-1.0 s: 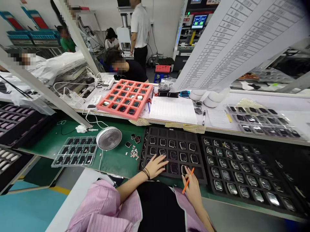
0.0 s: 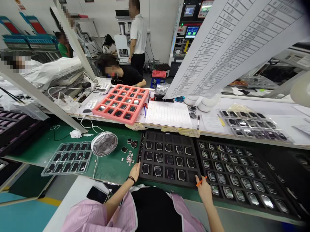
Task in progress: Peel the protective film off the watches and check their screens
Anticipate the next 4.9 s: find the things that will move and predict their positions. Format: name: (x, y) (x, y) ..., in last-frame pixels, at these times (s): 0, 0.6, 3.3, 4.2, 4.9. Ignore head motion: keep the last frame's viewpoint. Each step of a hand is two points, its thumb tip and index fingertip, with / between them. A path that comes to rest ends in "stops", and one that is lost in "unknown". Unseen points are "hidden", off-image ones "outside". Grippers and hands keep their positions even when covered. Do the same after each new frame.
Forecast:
orange plastic stick: (201, 182) (202, 182) (198, 187) (146, 159) (126, 157)
black foam watch tray: (168, 159) (169, 160) (164, 168) (166, 165) (166, 165)
left hand: (138, 162)/(142, 164) (142, 167)/(144, 167) (137, 174)/(137, 175) (148, 154)/(150, 161) (143, 154)/(146, 152)
right hand: (196, 174)/(198, 176) (199, 176)/(198, 178) (192, 185)/(190, 184) (152, 175)/(150, 166) (163, 173)/(159, 171)

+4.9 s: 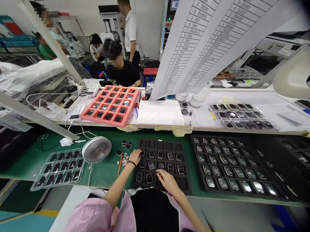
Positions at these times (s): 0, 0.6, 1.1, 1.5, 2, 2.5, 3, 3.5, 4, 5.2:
bunch of watch cases: (155, 155) (153, 151) (157, 151) (165, 152) (176, 153) (173, 157) (143, 168) (146, 171) (145, 169) (144, 171)
left hand: (139, 156)/(142, 153) (151, 155)/(154, 149) (155, 156)/(159, 151) (165, 157)/(165, 154) (178, 158)/(177, 154) (170, 163)/(173, 151) (146, 175)/(150, 166) (132, 164)/(135, 164) (131, 166)/(131, 163) (143, 174)/(146, 174)
right hand: (159, 174)/(155, 172) (163, 175)/(159, 175) (166, 175)/(162, 175) (169, 176)/(165, 177) (172, 178)/(168, 177) (175, 161)/(174, 156) (144, 172)/(144, 167) (151, 164)/(148, 164) (152, 161)/(148, 163) (151, 160)/(147, 163)

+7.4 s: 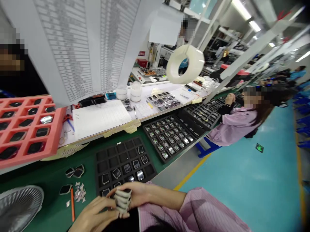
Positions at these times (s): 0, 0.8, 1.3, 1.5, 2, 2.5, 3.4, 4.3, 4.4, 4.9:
bunch of watch cases: (123, 200) (115, 201) (114, 207) (111, 206) (113, 188) (111, 188) (107, 183) (104, 188) stops
right hand: (116, 188)/(109, 194) (109, 194)/(105, 193) (105, 204)/(102, 203) (104, 199)/(104, 190) (109, 180)/(108, 173) (108, 180)/(106, 173) (109, 176)/(109, 165) (103, 181)/(104, 170) (102, 181)/(102, 172) (103, 177)/(98, 175)

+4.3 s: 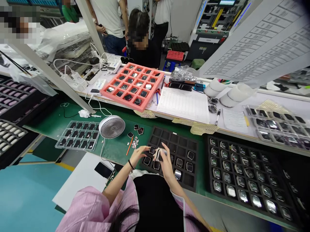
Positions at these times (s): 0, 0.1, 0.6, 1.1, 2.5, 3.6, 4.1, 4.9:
bunch of watch cases: (159, 155) (159, 155) (161, 155) (162, 159) (154, 181) (167, 156) (168, 155) (167, 158)
left hand: (145, 147)/(148, 150) (138, 147)/(138, 148) (138, 149)/(139, 150) (157, 158)/(160, 159) (150, 154)/(147, 151) (165, 153)/(166, 150) (167, 154)/(169, 150) (163, 167)/(172, 152)
right hand: (162, 151)/(163, 143) (162, 150)/(161, 143) (165, 148)/(160, 143) (164, 150)/(157, 147) (154, 168)/(148, 170) (171, 152)/(169, 145) (172, 153)/(173, 144) (163, 155)/(168, 145)

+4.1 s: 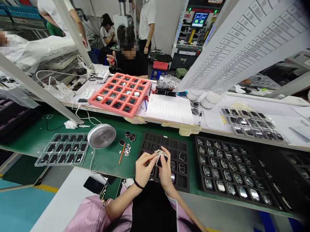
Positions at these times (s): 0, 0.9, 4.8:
left hand: (158, 157)/(159, 153) (156, 171)/(164, 155) unknown
right hand: (163, 156)/(163, 147) (155, 160)/(159, 149) unknown

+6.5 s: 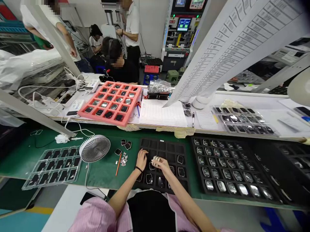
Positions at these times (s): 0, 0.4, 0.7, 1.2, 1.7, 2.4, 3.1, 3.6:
bunch of watch cases: (155, 161) (160, 152) (164, 154) (167, 148) (167, 150) (166, 154) stops
left hand: (145, 156)/(149, 153) (149, 153)/(152, 148) (158, 157)/(162, 151) (158, 152)/(161, 147) (153, 153)/(157, 149) (145, 153)/(150, 146) (161, 154)/(165, 152) (183, 160)/(184, 157)
right hand: (153, 160)/(154, 159) (152, 153)/(154, 153) (157, 155)/(157, 153) (166, 148)/(165, 146) (165, 153)/(163, 147) (170, 152)/(168, 149) (178, 170)/(179, 163) (183, 172)/(185, 165)

